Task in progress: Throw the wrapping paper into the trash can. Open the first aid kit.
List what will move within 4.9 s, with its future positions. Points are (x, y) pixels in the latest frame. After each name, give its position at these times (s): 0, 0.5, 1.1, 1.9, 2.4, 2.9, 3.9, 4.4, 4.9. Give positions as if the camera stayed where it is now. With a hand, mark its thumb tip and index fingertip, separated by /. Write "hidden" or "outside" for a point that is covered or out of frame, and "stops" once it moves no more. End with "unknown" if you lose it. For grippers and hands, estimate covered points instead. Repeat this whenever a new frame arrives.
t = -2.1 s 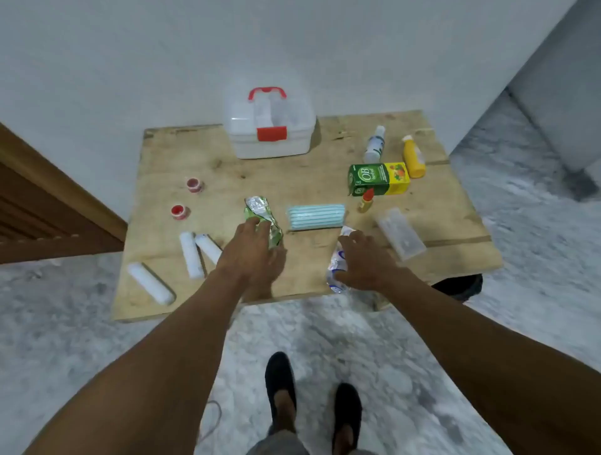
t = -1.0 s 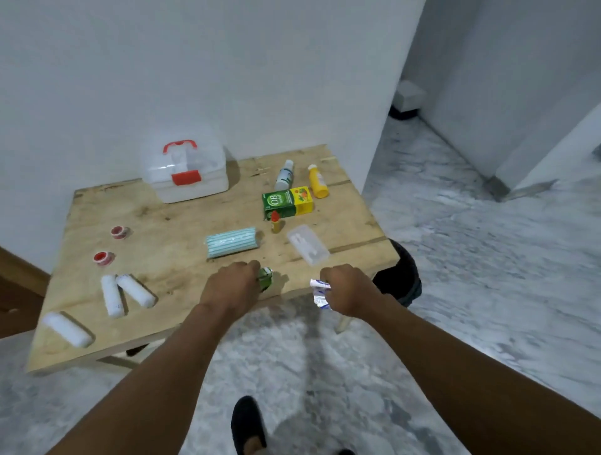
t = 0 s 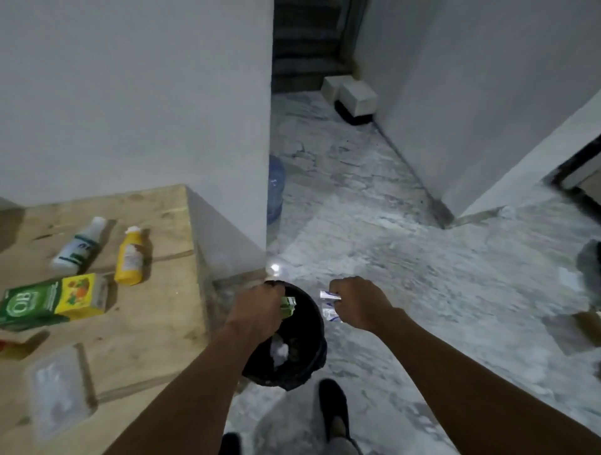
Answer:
green foil wrapper: (287, 306) (283, 330) (271, 334) hidden hidden hidden hidden hidden hidden
white and blue wrapper: (330, 305) (304, 323) hidden hidden hidden hidden hidden hidden hidden
left hand: (285, 304)/(280, 293) (274, 334)/(274, 331) (267, 344)/(264, 333) (300, 268)/(286, 246) outside outside outside outside outside
right hand: (338, 299)/(336, 296) (310, 318)/(307, 315) (291, 334)/(286, 328) (332, 230)/(333, 212) (117, 421)/(146, 328) outside outside outside outside

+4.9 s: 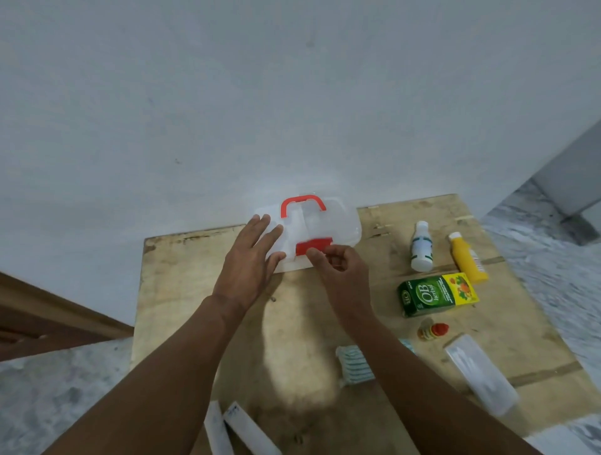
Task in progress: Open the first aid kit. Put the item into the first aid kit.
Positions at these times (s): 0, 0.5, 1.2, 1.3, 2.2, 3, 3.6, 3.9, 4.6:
clear first aid box with red handle: (310, 233) (310, 233) (306, 256) (306, 257) (306, 266) stops
left hand: (277, 256)/(273, 232) (283, 252)/(278, 231) (283, 284)/(256, 255) (284, 282)/(257, 254) (290, 305)/(261, 272) (292, 302)/(265, 260) (289, 301)/(270, 258) (288, 302)/(265, 259) (289, 299)/(249, 261)
right hand: (311, 249)/(319, 252) (325, 243)/(340, 208) (331, 273)/(334, 261) (331, 273)/(334, 268) (331, 271)/(337, 272) (325, 159)/(323, 160) (324, 161)/(322, 161) (328, 172)/(323, 151) (433, 323)/(435, 287)

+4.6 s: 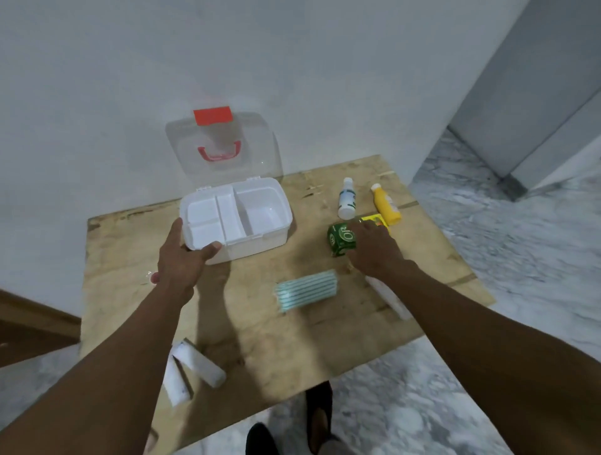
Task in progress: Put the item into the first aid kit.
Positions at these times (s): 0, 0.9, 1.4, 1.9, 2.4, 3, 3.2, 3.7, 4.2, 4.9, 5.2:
green and yellow medicine carton: (353, 235) (364, 231) (314, 193) (270, 195) (249, 199) (243, 206) (245, 207) (248, 213) stops
pack of light blue face masks: (306, 290) (306, 290) (306, 290) (306, 290) (306, 290) (306, 290) (306, 290) (306, 290) (306, 290) (296, 253) (285, 207)
left hand: (220, 244)/(183, 218) (221, 246)/(188, 220) (224, 241)/(185, 217) (231, 250)/(202, 201) (233, 238)/(198, 195) (234, 234)/(194, 198) (234, 236)/(195, 198) (230, 242)/(197, 201) stops
right hand: (350, 253)/(352, 225) (375, 238)/(367, 216) (333, 208)/(329, 174) (282, 204)/(286, 178) (265, 205)/(260, 180) (241, 221)/(251, 193) (241, 223)/(251, 201) (259, 209)/(263, 197) (315, 283)/(309, 261) (307, 269)/(307, 242) (303, 217)/(308, 197)

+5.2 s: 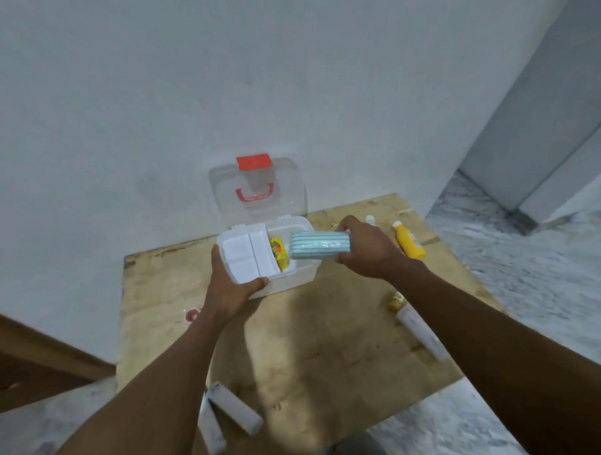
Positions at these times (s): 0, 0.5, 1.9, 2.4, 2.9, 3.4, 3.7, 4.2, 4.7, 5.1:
pack of light blue face masks: (320, 245) (291, 254) (283, 266) stops
flat translucent plastic case: (422, 333) (422, 333) (422, 333) (422, 333) (434, 320) (345, 253) (296, 235) (279, 235) (275, 239) (274, 238)
right hand: (337, 255)/(340, 235) (303, 252)/(299, 234) (314, 270)/(315, 258) (407, 323)/(410, 301) (418, 342)/(429, 305) (343, 275)/(355, 242) (316, 249)/(319, 228) (289, 249)/(287, 231) (275, 252)/(276, 232) (285, 253)/(277, 235)

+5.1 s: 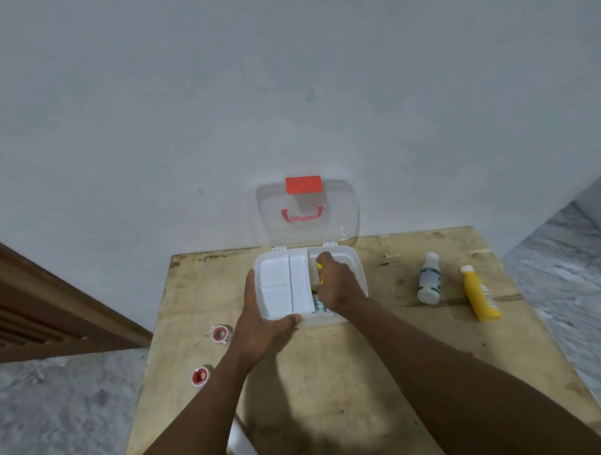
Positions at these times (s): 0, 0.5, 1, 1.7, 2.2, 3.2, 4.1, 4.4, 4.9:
white bottle with green label: (429, 279) (429, 279) (429, 279) (425, 278) (390, 263) (339, 271) (337, 266) stops
left hand: (302, 315)/(273, 271) (303, 316)/(272, 271) (306, 316)/(273, 271) (312, 313)/(281, 269) (306, 320)/(273, 273) (304, 313)/(271, 271) (303, 315)/(270, 272) (305, 316)/(265, 269) (316, 318)/(285, 270)
right hand: (324, 287)/(319, 264) (369, 290)/(373, 275) (425, 279)/(440, 264) (423, 275)/(437, 254) (382, 263)/(398, 227) (341, 270)/(347, 250) (359, 278)/(369, 261) (407, 295)/(423, 281) (471, 282)/(470, 267)

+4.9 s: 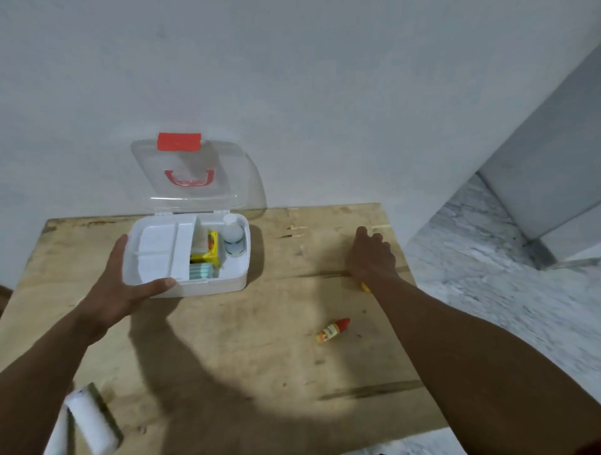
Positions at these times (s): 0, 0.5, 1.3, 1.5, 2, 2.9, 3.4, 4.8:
yellow bottle with white cap: (368, 281) (365, 271) (217, 223) (209, 235) (226, 252) (231, 250) stops
small amber bottle with red cap: (332, 330) (332, 330) (332, 330) (332, 330) (332, 330) (328, 343) (325, 350) (208, 260)
left hand: (174, 283)/(153, 234) (182, 280)/(160, 232) (171, 284)/(142, 236) (171, 284)/(141, 238) (171, 279)/(138, 235) (171, 282)/(141, 235) (176, 280)/(147, 240) (170, 282)/(139, 235)
right hand: (357, 252)/(360, 238) (355, 251)/(357, 239) (208, 214)/(230, 185) (200, 235)/(217, 204) (229, 260)/(236, 239) (302, 297)/(313, 290) (325, 328)/(342, 312) (208, 253)/(209, 254)

